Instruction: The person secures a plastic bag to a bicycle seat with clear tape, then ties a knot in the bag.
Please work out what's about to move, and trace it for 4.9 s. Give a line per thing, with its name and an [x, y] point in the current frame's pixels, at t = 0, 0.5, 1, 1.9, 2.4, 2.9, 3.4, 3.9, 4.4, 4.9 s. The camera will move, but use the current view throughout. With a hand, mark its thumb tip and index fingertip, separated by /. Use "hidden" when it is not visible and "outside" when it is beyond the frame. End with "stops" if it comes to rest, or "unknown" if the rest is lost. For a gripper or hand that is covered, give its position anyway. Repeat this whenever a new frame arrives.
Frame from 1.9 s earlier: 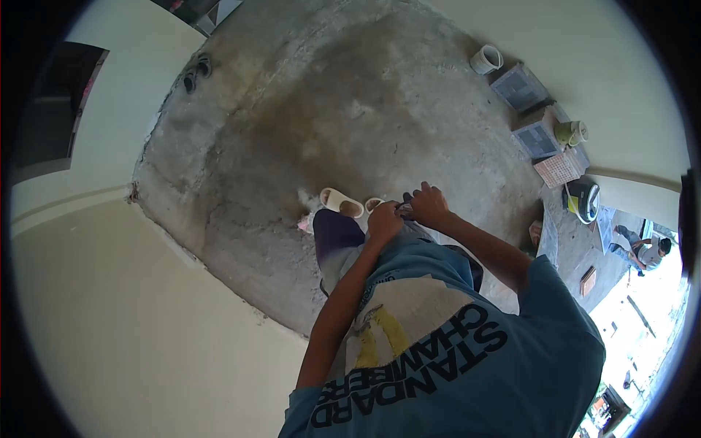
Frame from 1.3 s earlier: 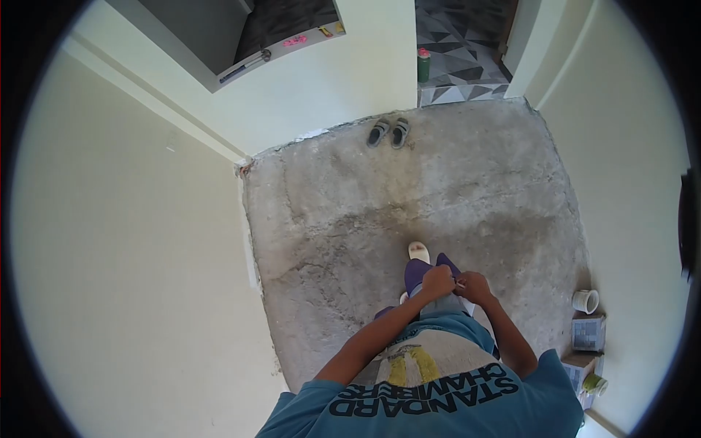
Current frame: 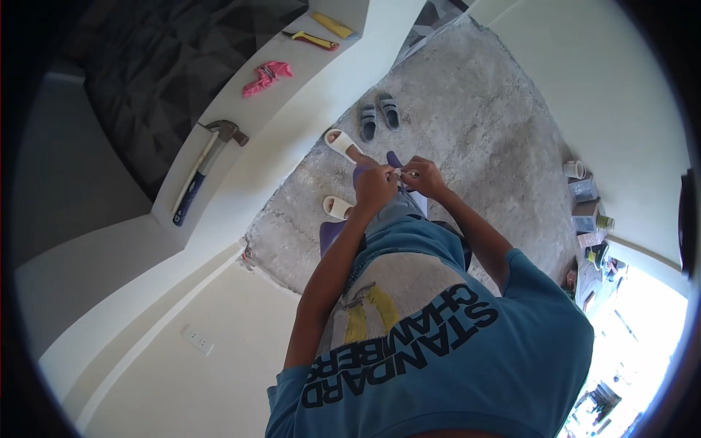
white coiled cord: [402, 173] [358, 164] [380, 130] [261, 44] hidden hidden hidden hidden hidden hidden
left hand: [392, 176]/[392, 172] [353, 179]/[349, 173] [344, 166]/[336, 162] [323, 232]/[325, 236] [335, 215]/[337, 222] [357, 234]/[365, 238] [341, 226]/[340, 233] [204, 123]/[207, 111] [323, 95]/[339, 77] [322, 222]/[321, 226]
right hand: [405, 176]/[404, 171] [361, 168]/[363, 160] [375, 125]/[378, 127] [258, 42]/[259, 43] [261, 52]/[259, 52] [269, 61]/[266, 62] [282, 65]/[277, 64] [197, 36]/[217, 35] [324, 122]/[317, 115] [465, 223]/[462, 215]

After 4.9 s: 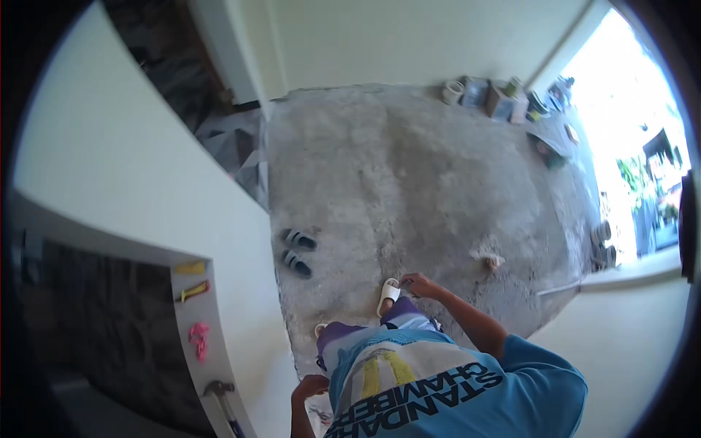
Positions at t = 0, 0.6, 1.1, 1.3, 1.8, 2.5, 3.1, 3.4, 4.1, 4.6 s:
left hand: [326, 382]/[329, 384] [405, 227]/[404, 228] [444, 218]/[449, 219] [485, 201]/[482, 206] [546, 186]/[544, 187] [582, 179]/[580, 180] [597, 175]/[596, 176] [597, 169]/[596, 171] [596, 141]/[595, 142] [589, 111]/[588, 111]
right hand: [407, 289]/[399, 286] [465, 298]/[461, 297] [490, 291]/[488, 297] [510, 271]/[508, 275] [572, 224]/[572, 227] [590, 227]/[589, 227] [608, 210]/[608, 211] [609, 207]/[609, 208] [611, 180]/[611, 181] [604, 157]/[603, 158]

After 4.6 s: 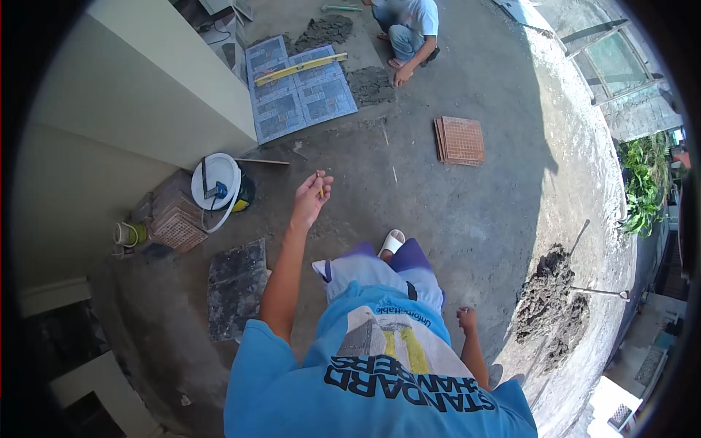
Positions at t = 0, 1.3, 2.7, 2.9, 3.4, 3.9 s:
small wrapped snack: [321, 186] [338, 88] hidden hidden hidden hidden
left hand: [319, 178]/[323, 172] [379, 123]/[379, 130] outside outside outside outside
right hand: [457, 311]/[457, 310] [516, 130]/[514, 139] [522, 10]/[521, 11] outside outside outside

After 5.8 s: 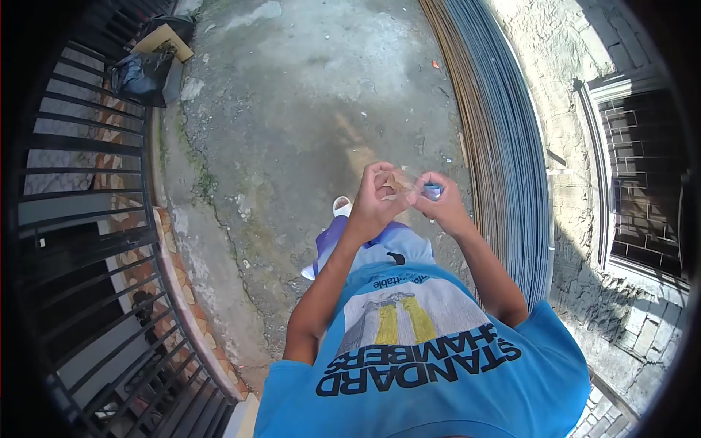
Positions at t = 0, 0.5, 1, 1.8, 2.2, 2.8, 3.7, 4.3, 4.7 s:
clear plastic snack bag: [400, 183] outside outside outside hidden hidden hidden hidden hidden
folded blue banknotes: [433, 191] outside outside outside hidden hidden hidden hidden hidden
left hand: [408, 192]/[397, 173] outside outside outside unknown
right hand: [408, 198]/[417, 193] outside outside outside unknown

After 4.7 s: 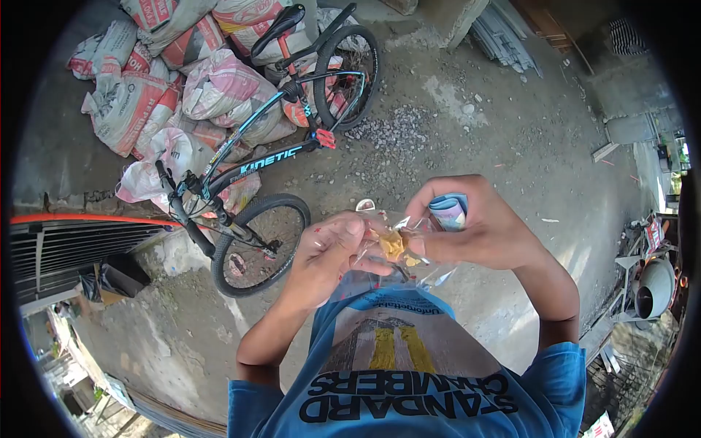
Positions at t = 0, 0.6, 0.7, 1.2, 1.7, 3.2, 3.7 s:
clear plastic snack bag: [394, 243] outside outside outside outside hidden hidden
folded blue banknotes: [448, 210] outside outside outside outside hidden hidden
black and blue mountain bicycle: [257, 151] [257, 151] [257, 151] [257, 151] [257, 151] [271, 148] [333, 190]
left hand: [353, 222]/[379, 226] outside outside outside outside [240, 229]/[248, 249] [399, 223]/[402, 225]
right hand: [415, 244]/[417, 230] outside outside outside outside [297, 9]/[303, 15] [398, 38]/[391, 47]

